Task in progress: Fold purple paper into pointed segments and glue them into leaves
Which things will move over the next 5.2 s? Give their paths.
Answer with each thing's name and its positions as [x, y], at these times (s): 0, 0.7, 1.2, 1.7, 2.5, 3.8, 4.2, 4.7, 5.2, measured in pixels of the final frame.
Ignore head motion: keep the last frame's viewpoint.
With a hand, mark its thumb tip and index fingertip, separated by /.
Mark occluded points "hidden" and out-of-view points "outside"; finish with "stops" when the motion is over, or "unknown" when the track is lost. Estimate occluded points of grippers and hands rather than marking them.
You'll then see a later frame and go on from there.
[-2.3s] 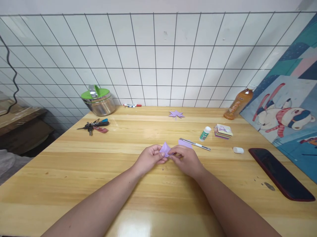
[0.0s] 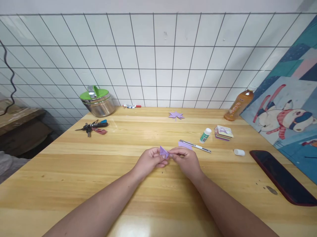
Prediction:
folded purple paper segment: [164, 153] [162, 153] [162, 153] [165, 156] [165, 151] [169, 149] [168, 156] [169, 158] [167, 160]
left hand: [168, 155]/[168, 154] [171, 159]/[169, 155] [168, 156]/[168, 150] [168, 159]/[163, 142] [170, 157]/[168, 161] [163, 156]/[163, 145] [164, 156]/[167, 156] [165, 160]/[171, 159] [170, 163]/[172, 161]

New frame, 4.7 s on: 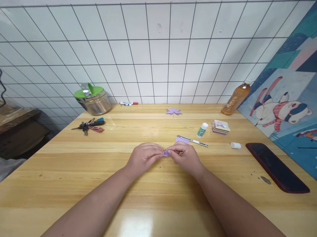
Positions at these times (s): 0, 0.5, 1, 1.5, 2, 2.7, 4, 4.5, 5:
folded purple paper segment: [166, 153] [164, 155] [163, 155] [163, 155] [161, 152] stops
left hand: [161, 155]/[167, 154] [167, 158]/[168, 156] [165, 156]/[168, 156] [162, 158]/[165, 150] [168, 155]/[166, 155] [168, 156]/[166, 155] [165, 154]/[166, 156] [164, 152]/[167, 155] [166, 155]/[166, 155]

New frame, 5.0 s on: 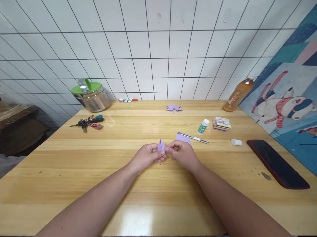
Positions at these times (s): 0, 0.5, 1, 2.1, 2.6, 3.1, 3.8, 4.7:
folded purple paper segment: [161, 147] [162, 147] [166, 155] [165, 150] stops
left hand: [167, 152]/[167, 152] [168, 153]/[167, 155] [170, 159]/[169, 161] [165, 149]/[164, 150] [165, 148]/[164, 150] [168, 152]/[165, 153] [165, 152]/[165, 154] [167, 151]/[166, 149]
right hand: [167, 149]/[167, 150] [164, 149]/[165, 150] [166, 147]/[167, 149] [167, 149]/[163, 145] [170, 145]/[168, 149] [164, 153]/[164, 150] [166, 156]/[163, 149] [165, 152]/[167, 148]

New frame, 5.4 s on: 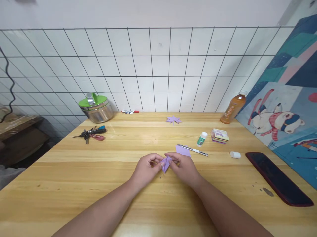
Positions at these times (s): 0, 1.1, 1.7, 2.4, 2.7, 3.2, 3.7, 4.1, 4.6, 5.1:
right hand: [170, 162]/[165, 156] [172, 164]/[161, 163] [170, 164]/[165, 163] [167, 165]/[166, 156] [171, 164]/[165, 162] [170, 163]/[166, 165] [170, 162]/[166, 157] [170, 162]/[163, 157] [170, 163]/[167, 163] [169, 163]/[166, 163]

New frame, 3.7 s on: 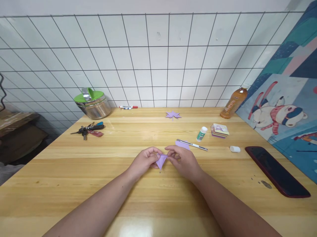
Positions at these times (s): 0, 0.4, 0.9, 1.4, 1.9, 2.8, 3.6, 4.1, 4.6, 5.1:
folded purple paper segment: [161, 161] [161, 161] [161, 160] [162, 162] [162, 162] [163, 157] [164, 158] [167, 157] [169, 158] [171, 153]
left hand: [163, 155]/[162, 155] [163, 155]/[163, 155] [163, 157]/[164, 156] [165, 157]/[164, 154] [165, 157]/[164, 160] [167, 160]/[164, 161] [167, 159]/[164, 162] [168, 162]/[167, 165] [168, 164]/[168, 163] [168, 166]/[167, 165]
right hand: [170, 157]/[165, 153] [170, 157]/[162, 152] [169, 158]/[166, 158] [169, 158]/[165, 159] [169, 160]/[165, 159] [166, 157]/[166, 153] [165, 156]/[168, 158] [169, 151]/[171, 155] [170, 151]/[172, 155] [175, 146]/[176, 151]

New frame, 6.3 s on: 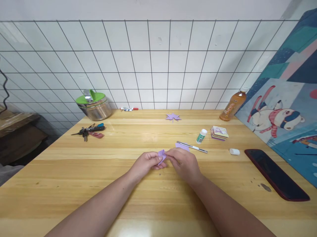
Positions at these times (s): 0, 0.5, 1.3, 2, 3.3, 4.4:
left hand: [164, 157]/[166, 161] [163, 157]/[165, 162] [167, 161]/[166, 162] [164, 157]/[160, 158] [167, 163]/[165, 164] [166, 159]/[166, 164]
right hand: [169, 157]/[163, 155] [168, 162]/[163, 162] [165, 159]/[167, 161] [165, 166]/[164, 154] [166, 160]/[167, 150] [166, 159]/[167, 160]

